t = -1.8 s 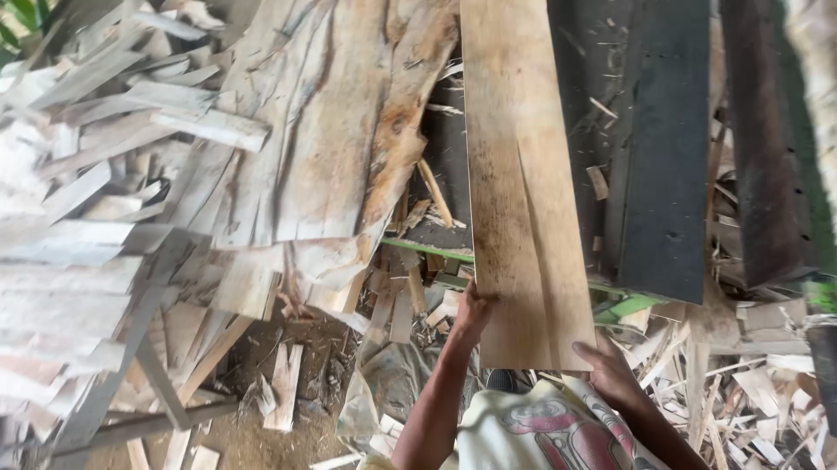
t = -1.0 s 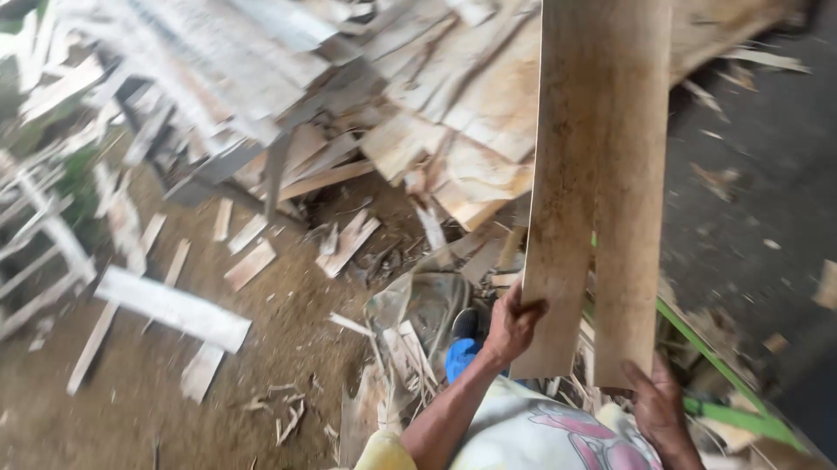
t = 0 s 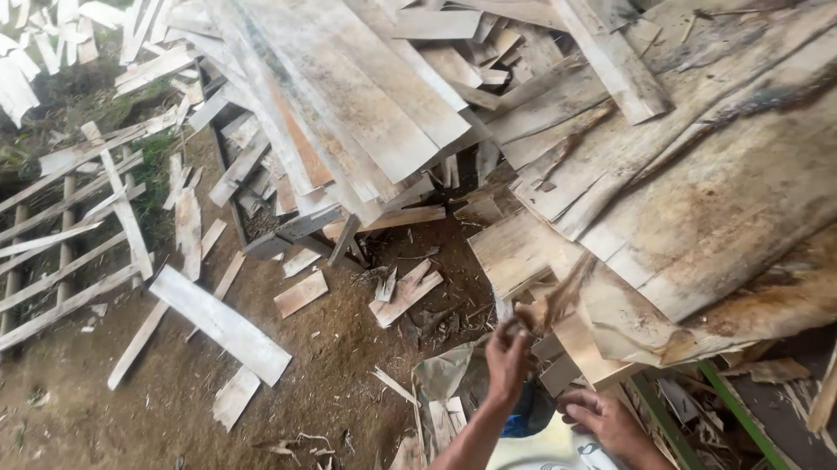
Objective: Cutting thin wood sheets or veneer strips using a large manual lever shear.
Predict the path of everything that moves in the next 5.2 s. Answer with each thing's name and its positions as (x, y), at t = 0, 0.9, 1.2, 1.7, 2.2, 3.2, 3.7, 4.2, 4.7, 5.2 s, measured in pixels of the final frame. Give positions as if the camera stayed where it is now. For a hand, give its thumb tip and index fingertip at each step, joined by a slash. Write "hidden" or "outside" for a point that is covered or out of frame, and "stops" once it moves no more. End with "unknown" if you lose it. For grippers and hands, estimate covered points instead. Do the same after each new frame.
left hand: (524, 334)/(515, 317) outside outside outside outside outside outside outside outside outside
right hand: (571, 409)/(562, 400) outside outside outside outside outside outside outside outside outside

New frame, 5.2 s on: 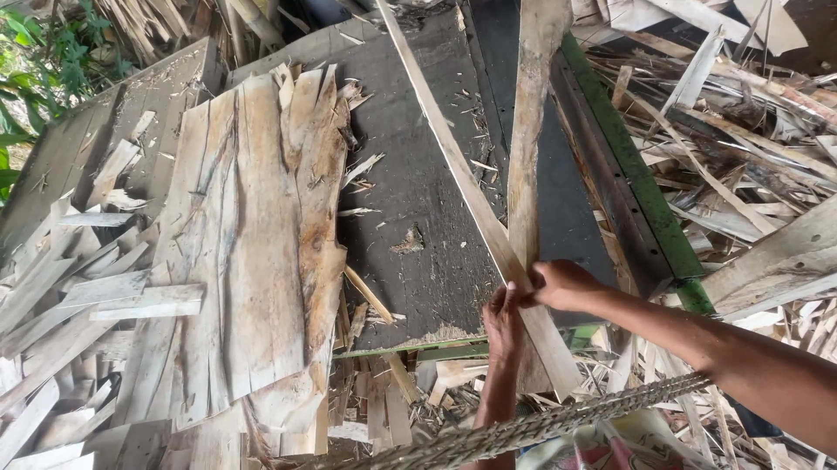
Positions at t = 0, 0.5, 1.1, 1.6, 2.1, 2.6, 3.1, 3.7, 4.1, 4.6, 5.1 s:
pointed pale veneer offcut: (477, 209) (585, 149) hidden hidden hidden hidden hidden hidden hidden hidden hidden
tapered bark-edged veneer strip: (523, 170) (492, 188) (464, 231) (393, 291) (431, 240) (457, 122) (500, 190) (472, 244) (462, 258) (424, 265) (424, 263)
left hand: (508, 281)/(524, 291) (477, 306)/(474, 290) (396, 405)/(400, 392) (400, 336)/(360, 304) (250, 252)/(253, 241) (480, 201)/(460, 179) (539, 309)/(529, 293) (440, 366)/(438, 342) (414, 405)/(405, 370) (367, 407)/(365, 396) (408, 374)/(433, 364)
right hand: (520, 308)/(539, 288) (615, 166)/(615, 169) (496, 217)/(483, 169) (378, 307)/(386, 305) (568, 231)/(561, 174) (529, 155)/(554, 128) (580, 226)/(581, 197) (742, 322)/(743, 314) (750, 360)/(737, 325) (774, 367)/(758, 315) (730, 385)/(736, 338)

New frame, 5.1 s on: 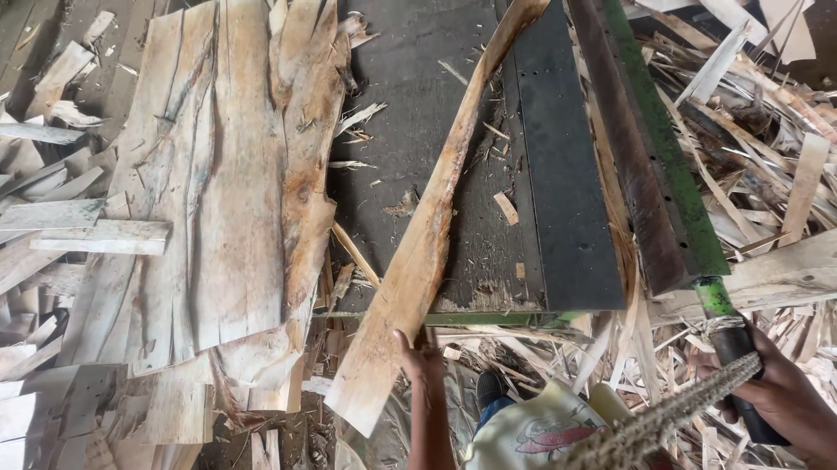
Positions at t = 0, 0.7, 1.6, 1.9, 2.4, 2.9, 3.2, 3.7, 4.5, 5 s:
green shear lever with blade: (654, 137) (661, 150) (634, 156) (664, 138) (688, 148) (696, 150) (702, 140) (684, 137) (682, 156) (674, 144)
tapered bark-edged veneer strip: (429, 222) (378, 272) (416, 227) (408, 225) (504, 189) (534, 200) (579, 177) (592, 151) (594, 160) (563, 165)
left hand: (394, 332)/(418, 324) (298, 327)/(293, 320) (347, 238)/(341, 240) (366, 268)/(366, 266) (495, 290)/(471, 271) (519, 312)/(507, 293) (583, 265)/(568, 253) (594, 235)/(563, 206) (589, 232)/(567, 202) (557, 260)/(550, 247)
right hand: (713, 372)/(724, 330) (708, 388)/(730, 334) (659, 365)/(671, 350) (689, 365)/(708, 347) (702, 355)/(717, 345) (722, 362)/(724, 353) (724, 363)/(734, 331) (712, 350)/(726, 320) (697, 364)/(709, 341) (703, 370)/(716, 349)

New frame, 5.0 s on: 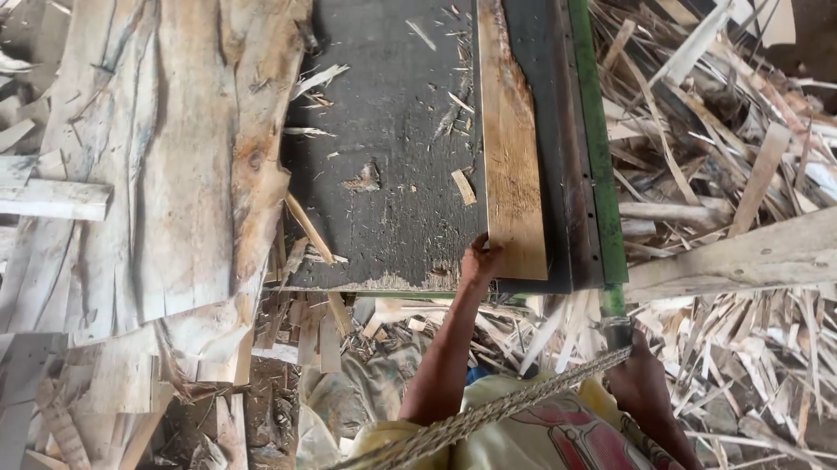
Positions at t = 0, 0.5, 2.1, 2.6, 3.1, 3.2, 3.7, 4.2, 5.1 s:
tapered bark-edged veneer strip: (510, 150) (473, 143) (49, 313) outside stops
narrow dark-edged veneer sheet: (105, 150) (105, 150) (105, 150) (105, 150) (105, 150) (105, 150) (105, 150) (138, 181) (83, 188)
left hand: (497, 245)/(492, 232) (462, 247)/(462, 244) (26, 409)/(41, 401) (205, 328)/(169, 320) (217, 300)/(230, 296) (221, 296)/(232, 296) (175, 311)/(185, 310) (152, 309)/(152, 319) (118, 294)/(125, 292)

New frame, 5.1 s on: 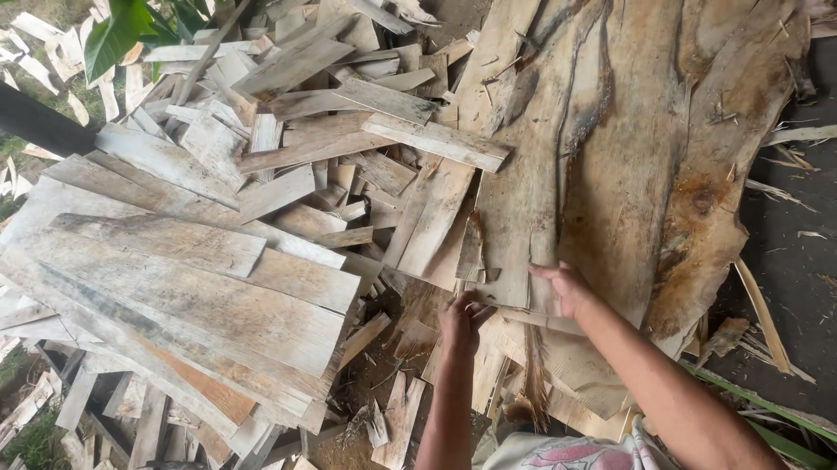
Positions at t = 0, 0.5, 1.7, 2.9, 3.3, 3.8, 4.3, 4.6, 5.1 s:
narrow dark-edged veneer sheet: (534, 170) (581, 173) (596, 171) (687, 170) stops
wide veneer sheet with curved edge: (468, 131) (468, 131) (458, 154) (540, 219) (592, 239) (601, 230) (605, 211) (610, 234) (585, 237)
left hand: (470, 292)/(476, 292) (455, 289)/(451, 285) (410, 267)/(407, 285) (545, 391)/(556, 400) (595, 441)/(592, 461) (573, 385)/(550, 344) (562, 349)/(582, 354) (508, 348)/(558, 352) (537, 367)/(543, 365)
right hand: (526, 267)/(558, 259) (617, 301)/(632, 283) (648, 331)/(662, 308) (588, 333)/(612, 320) (653, 366)/(688, 348) (625, 364)/(664, 338) (581, 348)/(591, 345) (555, 359)/(563, 328) (699, 375)/(741, 355)

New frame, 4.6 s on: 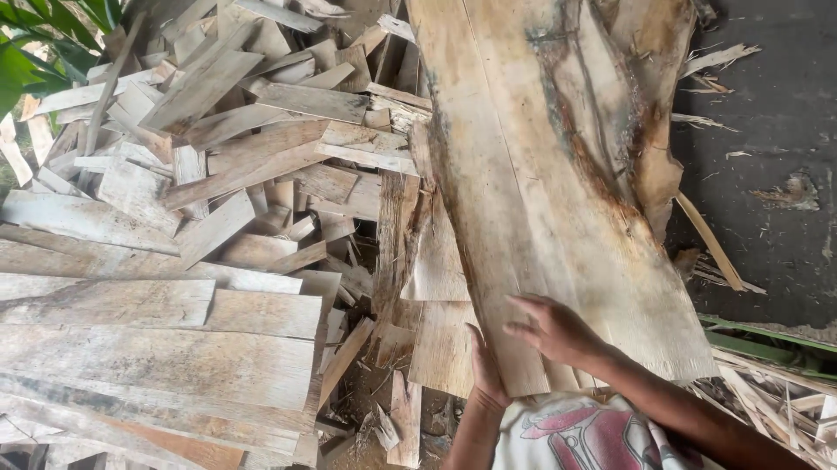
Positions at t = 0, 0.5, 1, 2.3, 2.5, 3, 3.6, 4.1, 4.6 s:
narrow dark-edged veneer sheet: (602, 117) (602, 117) (602, 117) (570, 122) (592, 94) (582, 218) (676, 201) (757, 240) (683, 221)
wide veneer sheet with curved edge: (530, 196) (514, 200) (516, 199) (523, 210) (545, 209) (630, 219) (779, 244) outside outside
left hand: (466, 326)/(515, 315) (498, 335)/(504, 331) (497, 332)/(502, 328) (510, 309)/(510, 308) (518, 306)/(517, 308) (572, 316)/(577, 312) (764, 392)/(753, 379) outside (633, 339)/(617, 343)
right hand: (510, 327)/(512, 293) (644, 303)/(677, 274) (630, 292)/(666, 266) (633, 303)/(663, 290) (674, 317)/(705, 331) (724, 342)/(771, 342) outside outside outside

